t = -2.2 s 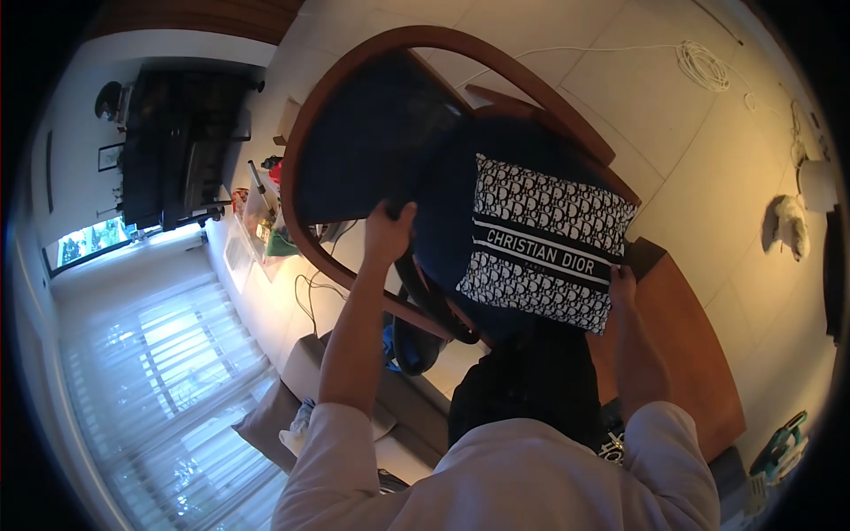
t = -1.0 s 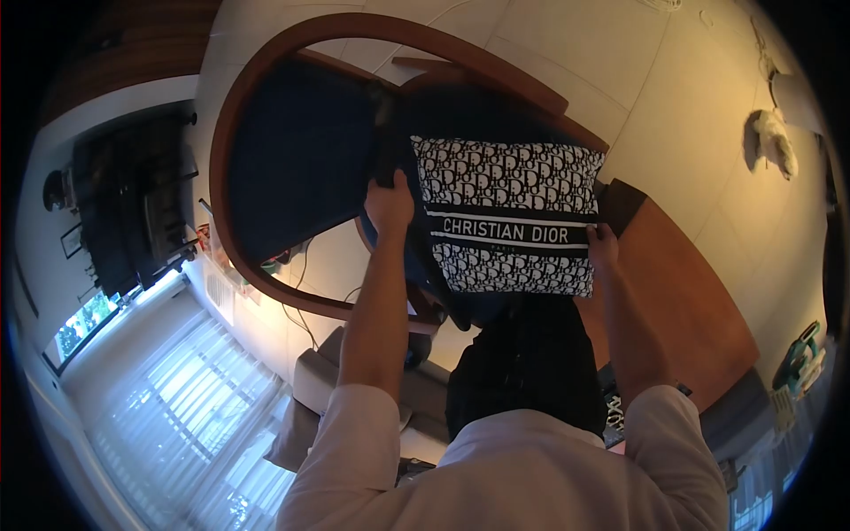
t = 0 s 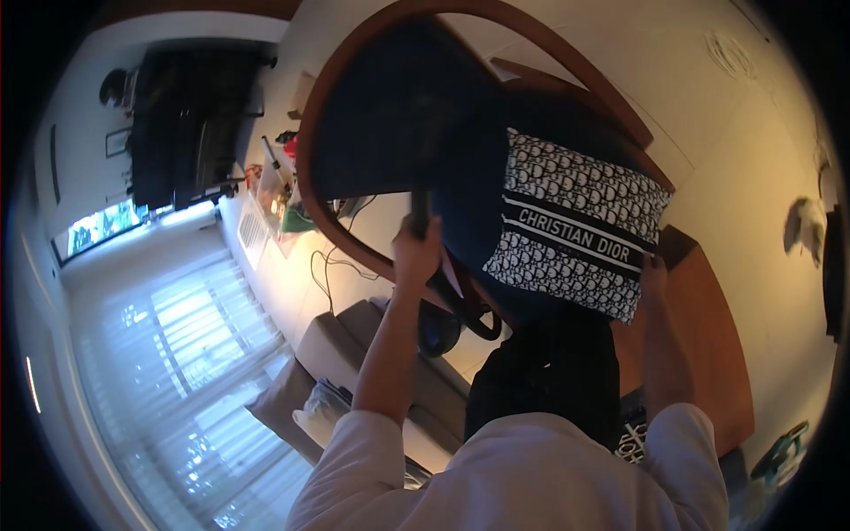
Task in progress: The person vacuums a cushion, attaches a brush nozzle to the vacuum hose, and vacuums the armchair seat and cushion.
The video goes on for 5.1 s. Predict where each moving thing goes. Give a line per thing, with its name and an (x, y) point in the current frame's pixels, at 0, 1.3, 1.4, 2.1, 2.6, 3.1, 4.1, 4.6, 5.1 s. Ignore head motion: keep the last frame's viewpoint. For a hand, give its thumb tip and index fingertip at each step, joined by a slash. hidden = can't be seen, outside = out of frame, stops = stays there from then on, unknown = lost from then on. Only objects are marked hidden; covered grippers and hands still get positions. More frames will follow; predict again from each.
black and white Christian Dior cushion: (575, 228) (584, 225) (584, 225) (585, 226) (591, 221) (574, 220) stops
black vacuum hose with handle: (420, 212) (386, 281) (393, 291) (407, 245) (449, 181) (447, 272) (460, 173) (468, 150) (461, 153)
gray vacuum brush nozzle: (424, 153) (359, 213) (364, 221) (416, 197) (454, 139) (431, 195) (622, 69) (629, 62) (628, 60)
left hand: (429, 219)/(417, 222) (401, 285)/(403, 291) (405, 292)/(408, 297) (413, 237)/(422, 244) (457, 182)/(461, 195) (457, 278)/(444, 284) (469, 172)/(458, 184) (477, 148)/(461, 155) (468, 155)/(451, 162)
right hand: (646, 252)/(646, 254) (642, 261)/(656, 258) (646, 256)/(662, 251) (647, 253)/(654, 249) (641, 252)/(648, 245) (566, 202)/(591, 205) (590, 61)/(589, 73) (591, 53)/(601, 71) (591, 54)/(602, 74)

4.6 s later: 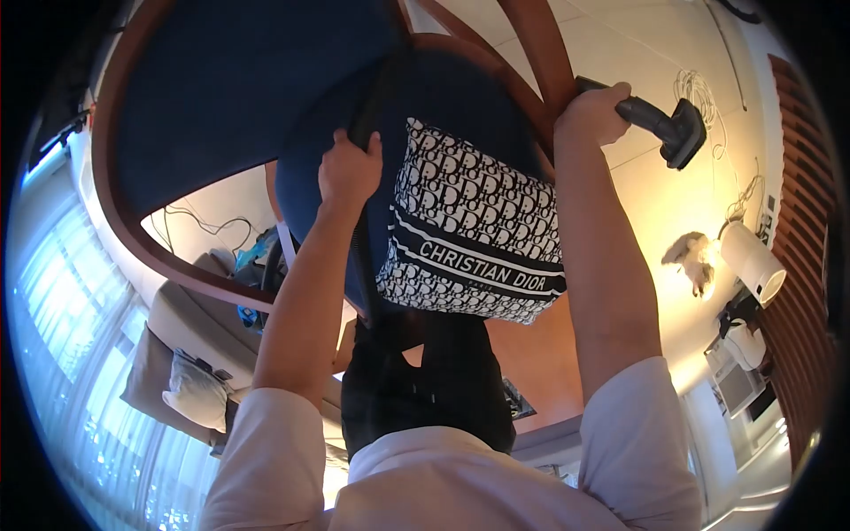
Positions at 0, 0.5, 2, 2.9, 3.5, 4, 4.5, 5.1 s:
black vacuum hose with handle: (361, 129) (348, 128) (288, 201) (266, 227) (375, 110) (361, 124) (329, 146) (288, 195)
gray vacuum brush nozzle: (667, 127) (666, 121) (660, 115) stops
left hand: (378, 131)/(347, 132) (360, 137)/(329, 138) (300, 206)/(281, 213) (285, 229)/(271, 239) (384, 128)/(356, 122) (371, 135)/(343, 126) (338, 156)/(314, 154) (302, 197)/(284, 202)
right hand: (630, 86)/(613, 99) (626, 83)/(611, 101) (617, 83)/(598, 103) (615, 82)/(601, 107) (623, 79)/(603, 95) (624, 78)/(603, 94) (617, 78)/(599, 99) (615, 80)/(600, 102)

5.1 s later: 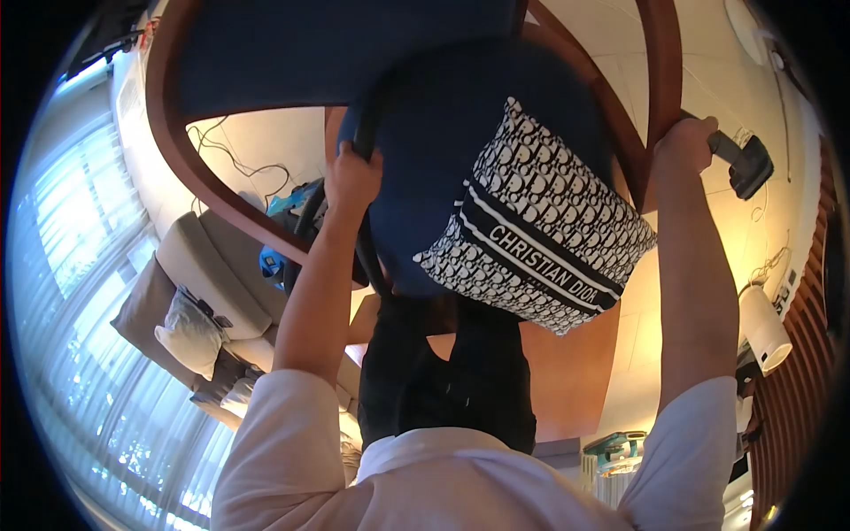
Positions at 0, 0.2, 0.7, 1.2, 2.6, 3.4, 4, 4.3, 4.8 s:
black and white Christian Dior cushion: (539, 228) (539, 228) (539, 228) (539, 228) (539, 228) (541, 232) (525, 241) (461, 116) (445, 65)
black vacuum hose with handle: (364, 139) (359, 142) (347, 153) (377, 344) (228, 529) (245, 406) (250, 427) (262, 438) (302, 446)
gray vacuum brush nozzle: (741, 159) (741, 160) (738, 164) (690, 246) hidden (230, 286) (201, 318) (194, 343) (249, 352)
left hand: (380, 145)/(356, 147) (371, 150)/(349, 154) (357, 167)/(337, 169) (380, 363)/(363, 340) outside (268, 414)/(259, 409) (273, 434)/(270, 433) (279, 440)/(279, 442) (317, 450)/(317, 453)
right hand: (712, 122)/(691, 137) (712, 121)/(689, 133) (705, 122)/(691, 136) (687, 230)/(665, 220) outside (628, 292)/(636, 298) (528, 485)/(546, 456) (187, 233)/(193, 104) (333, 32)/(314, 17)

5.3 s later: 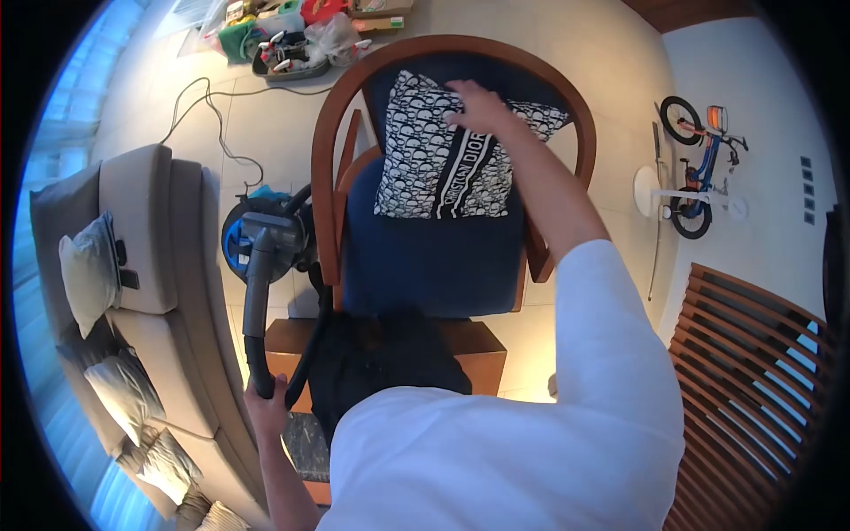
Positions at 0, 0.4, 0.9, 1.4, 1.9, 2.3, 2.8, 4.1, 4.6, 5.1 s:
black and white Christian Dior cushion: (454, 153) (453, 109) (449, 151) (448, 142) (448, 142) (451, 135) (451, 133) (442, 131) (456, 143) (450, 156)
black vacuum hose with handle: (260, 372) (254, 360) (257, 364) (259, 358) (257, 356) (255, 358) (252, 354) (224, 388) (232, 378) (242, 370)
gray vacuum brush nozzle: (267, 247) (262, 232) (268, 233) (265, 228) (273, 223) (271, 228) (271, 226) (216, 253) (232, 246) (245, 239)
left hand: (280, 375)/(274, 382) (276, 366)/(270, 374) (280, 368)/(273, 376) (281, 363)/(275, 372) (279, 360)/(271, 369) (275, 363)/(268, 372) (275, 361)/(267, 369) (243, 392)/(237, 400) (249, 382)/(243, 391) (260, 376)/(251, 386)
right hand: (453, 113)/(451, 96) (531, 97)/(531, 87) (484, 119)/(487, 94) (484, 111)/(484, 104) (484, 109)/(488, 103) (486, 101)/(489, 95) (475, 101)/(478, 80) (473, 111)/(484, 96) (474, 124)/(485, 115) (451, 115)/(460, 90)

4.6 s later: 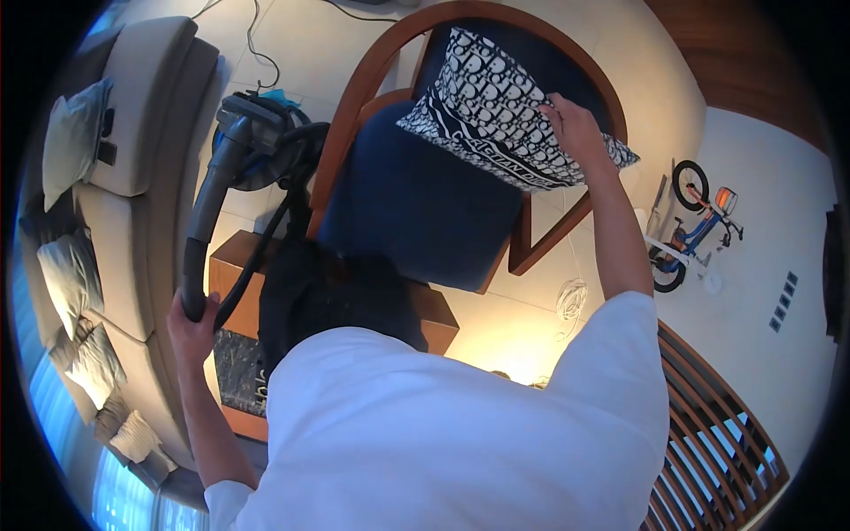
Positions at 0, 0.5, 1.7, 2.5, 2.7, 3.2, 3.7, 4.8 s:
black and white Christian Dior cushion: (502, 117) (485, 126) (480, 110) stops
black vacuum hose with handle: (194, 283) (207, 276) (235, 151) (284, 106) (309, 82) (223, 107) (208, 178) (314, 100)
gray vacuum brush nozzle: (242, 133) (259, 130) (285, 101) (324, 95) (343, 76) (300, 81) (288, 109) outside
left hand: (212, 292)/(201, 300) (226, 288)/(212, 297) (241, 167)/(230, 157) (275, 120)/(280, 121) (300, 97)/(301, 100) (221, 123)/(219, 125) (200, 191)/(200, 171) (312, 100)/(306, 117)
right hand: (537, 107)/(548, 105) (510, 90)/(527, 71) (432, 312)/(439, 313) (306, 392)/(314, 394) (306, 391)/(312, 392) (294, 261)/(314, 258) (278, 104)/(274, 115) (365, 9)/(384, 1)

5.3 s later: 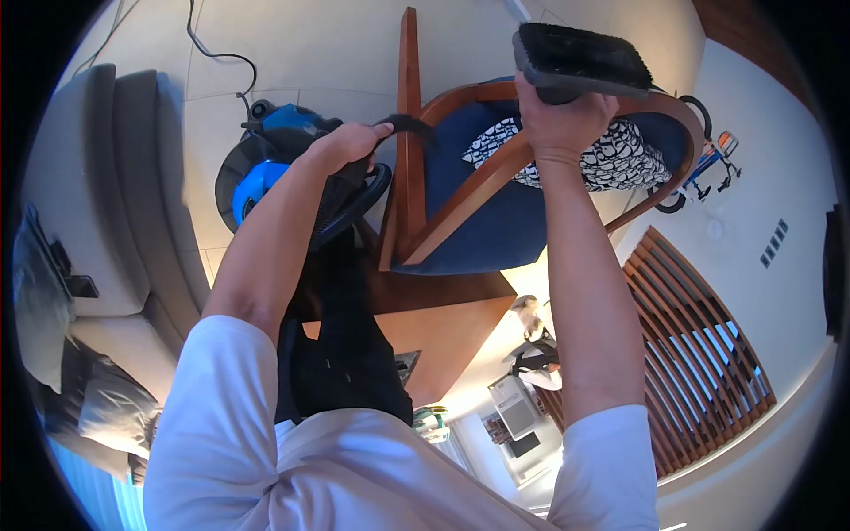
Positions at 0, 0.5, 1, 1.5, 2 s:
black vacuum hose with handle: (396, 125) (400, 141) (255, 436) outside outside
gray vacuum brush nozzle: (578, 69) (582, 70) (566, 42) (570, 483) outside
left hand: (395, 131)/(385, 153) (404, 153)/(385, 160) (273, 464)/(243, 429) outside outside
right hand: (518, 70)/(553, 62) (522, 72)/(564, 67) (527, 64)/(563, 67) (547, 516)/(499, 479) outside

